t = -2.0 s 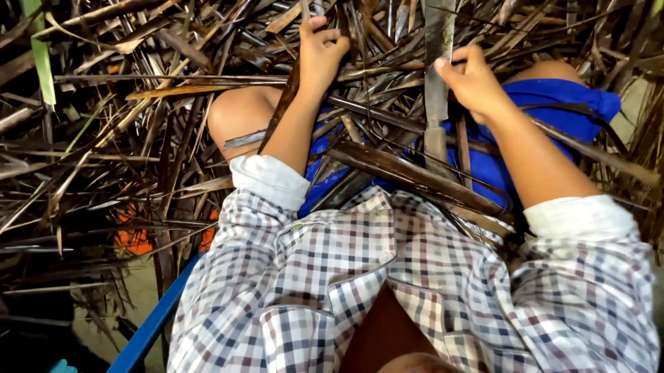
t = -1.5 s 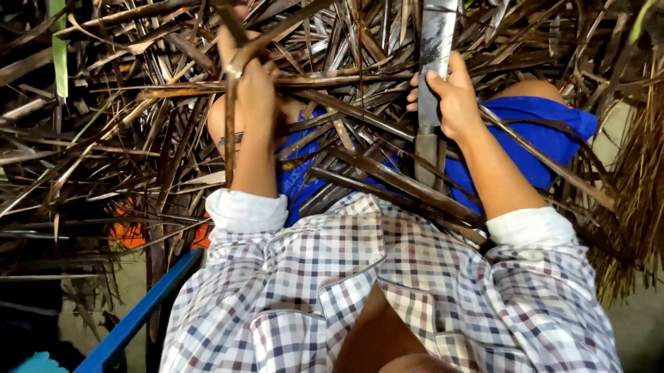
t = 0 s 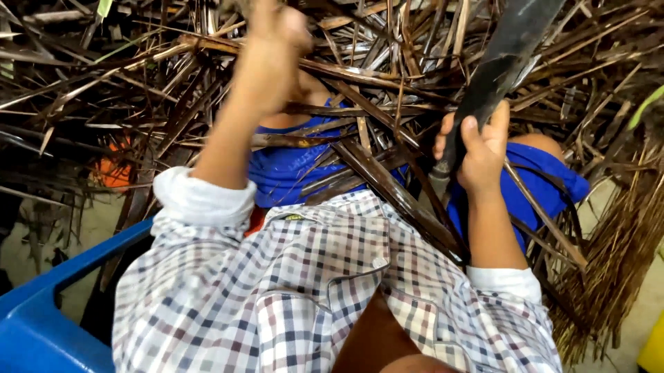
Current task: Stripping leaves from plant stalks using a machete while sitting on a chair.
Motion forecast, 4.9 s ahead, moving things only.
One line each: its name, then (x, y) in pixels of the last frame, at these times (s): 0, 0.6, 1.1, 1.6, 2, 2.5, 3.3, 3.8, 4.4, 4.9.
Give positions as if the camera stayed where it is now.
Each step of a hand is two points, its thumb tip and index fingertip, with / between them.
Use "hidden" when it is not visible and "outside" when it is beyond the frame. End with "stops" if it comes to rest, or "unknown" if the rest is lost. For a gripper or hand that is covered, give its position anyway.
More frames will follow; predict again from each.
machete with dark blade: (496, 67) (466, 61) (489, 69) (486, 77) (466, 76) (472, 74) (422, 64) (414, 67) (405, 61) (407, 59)
long brown palm leaf with thin midrib: (272, 8) (360, 8) (455, 81) (444, 111) (431, 114) (430, 42) (498, 32) (522, 50) (538, 46) (480, 35)
left hand: (295, 19)/(301, 35) (362, 61)/(360, 41) (412, 164)/(425, 117) outside (408, 139)/(406, 155) (393, 105)/(397, 94) (399, 103)/(410, 88) (396, 105)/(411, 96) (408, 102)/(423, 114) (400, 116)/(388, 126)
right hand: (467, 117)/(475, 108) (442, 134)/(444, 120) (468, 114)/(471, 107) (466, 110)/(472, 105) (447, 121)/(446, 114) (450, 121)/(449, 111) (421, 134)/(443, 85) (418, 137)/(431, 94) (414, 142)/(420, 106) (416, 153)/(423, 104)

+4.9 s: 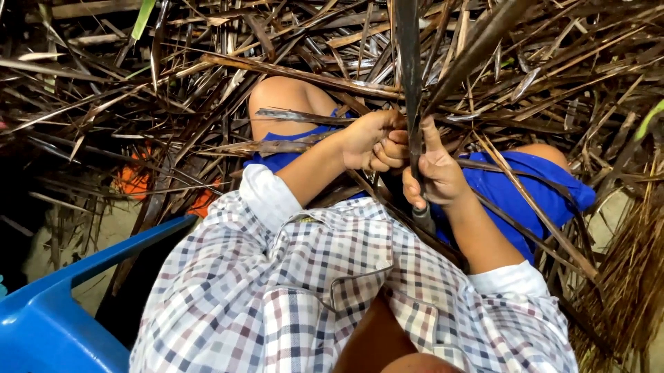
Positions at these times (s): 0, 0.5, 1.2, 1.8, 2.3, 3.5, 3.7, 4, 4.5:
machete with dark blade: (411, 73) (417, 77) (410, 81) (405, 86) (401, 81) (449, 122) (459, 129) (449, 124) (457, 125)
long brown palm leaf with thin midrib: (479, 50) (536, 92) (464, 61) (468, 76) (462, 74) (439, 105) (426, 111) (410, 116) (404, 116)
left hand: (405, 125)/(394, 135) (403, 128)/(415, 110) (408, 138)/(410, 115) (398, 113)/(418, 97) (403, 119)/(415, 104) (366, 135)/(372, 136) (337, 148)/(338, 147) (286, 163)/(287, 163) (205, 177)/(221, 167)
right hand: (421, 162)/(427, 115) (425, 146)/(428, 114) (421, 151)/(424, 110) (417, 152)/(427, 107) (413, 148)/(424, 103) (454, 114)/(467, 85) (468, 103)/(474, 81) (455, 101)/(465, 77) (466, 95)/(471, 77)

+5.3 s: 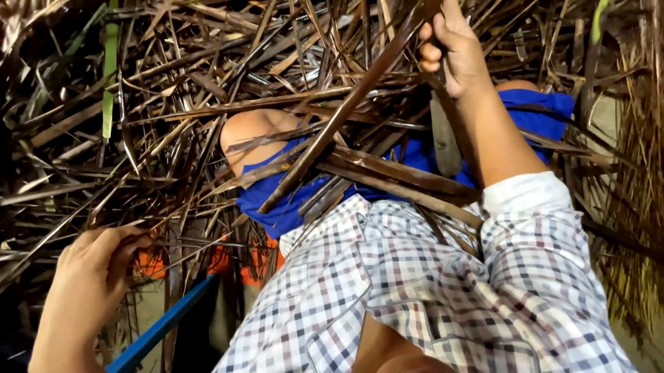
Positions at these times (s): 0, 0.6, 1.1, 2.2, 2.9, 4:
machete with dark blade: (440, 62) (478, 32) (511, 7) (301, 41) (428, 49) (394, 55)
long brown palm leaf with thin midrib: (332, 88) (256, 108) (118, 94) (416, 27) (376, 45) (359, 70)
left hand: (129, 247)/(141, 231) (80, 273)/(84, 264) (146, 204)/(148, 193) (342, 87)/(339, 104) (282, 115)/(291, 113) (315, 105)/(321, 102)

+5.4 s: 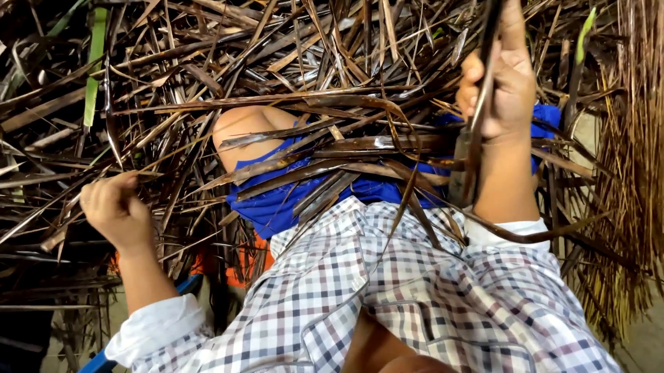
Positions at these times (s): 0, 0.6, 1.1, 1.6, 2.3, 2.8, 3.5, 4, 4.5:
machete with dark blade: (486, 67) (509, 53) (298, 76) (289, 96) (365, 86) (311, 89) (408, 85) (413, 85) (458, 101)
long brown palm leaf with thin midrib: (311, 88) (181, 89) (364, 77) (376, 72) (403, 71) (392, 75) (372, 92) (375, 88) (371, 101)
left hand: (124, 177)/(137, 183) (159, 163)/(165, 152) (326, 104)/(330, 104) (328, 125)/(330, 135) (316, 131)/(324, 144) (336, 119)/(337, 121) (307, 139)/(310, 137) (301, 140)/(304, 138) (240, 157)/(242, 159)
right hand: (489, 45)/outside (520, 33)/outside (357, 144)/(360, 89) (352, 155)/(337, 102) (388, 130)/(382, 72) (366, 148)/(355, 95) (412, 107)/(419, 51) (417, 102)/(423, 48) (463, 72)/(462, 45)

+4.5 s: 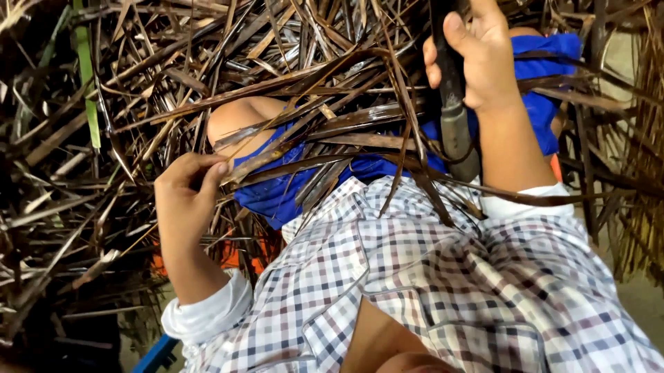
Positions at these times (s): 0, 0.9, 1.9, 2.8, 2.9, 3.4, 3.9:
machete with dark blade: (448, 57) (469, 66) (317, 68) (389, 62) (396, 63) (409, 60) (412, 58)
long brown palm leaf with thin midrib: (348, 78) (333, 103) (359, 89) (349, 101) stops
left hand: (224, 163)/(227, 163) (141, 190)/(146, 188) (306, 133)/(304, 137) (255, 170)/(248, 175) (249, 175)/(243, 179) (243, 191)/(238, 198) (233, 194)/(228, 199)
right hand: (448, 22)/outside (470, 14)/(466, 5) (380, 131)/(380, 47) (416, 111)/(429, 33) (421, 108)/(431, 24) (427, 101)/(442, 20) (431, 96)/(446, 15)

